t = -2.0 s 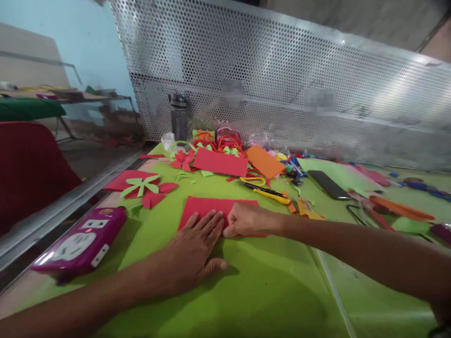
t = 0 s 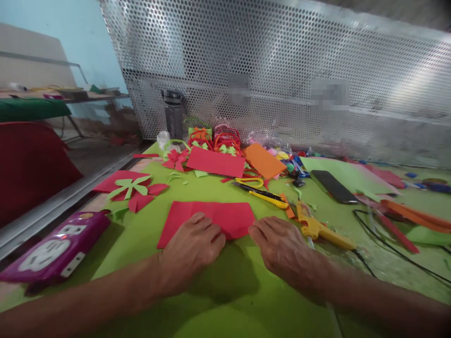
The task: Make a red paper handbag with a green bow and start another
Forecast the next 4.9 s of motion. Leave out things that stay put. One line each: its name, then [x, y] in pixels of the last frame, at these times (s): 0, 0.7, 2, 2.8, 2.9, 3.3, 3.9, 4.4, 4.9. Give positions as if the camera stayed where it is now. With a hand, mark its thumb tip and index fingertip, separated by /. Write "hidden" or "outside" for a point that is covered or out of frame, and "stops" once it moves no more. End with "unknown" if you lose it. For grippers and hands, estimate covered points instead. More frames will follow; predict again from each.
left hand: [217, 239]/[220, 242] [215, 228]/[218, 239] [218, 232]/[212, 242] [220, 232]/[212, 242] [219, 232]/[212, 242] [219, 233]/[214, 240] [216, 229]/[212, 241] stops
right hand: [267, 242]/[256, 244] [241, 239]/[232, 235] [247, 231]/[252, 241] [256, 233]/[262, 241] stops

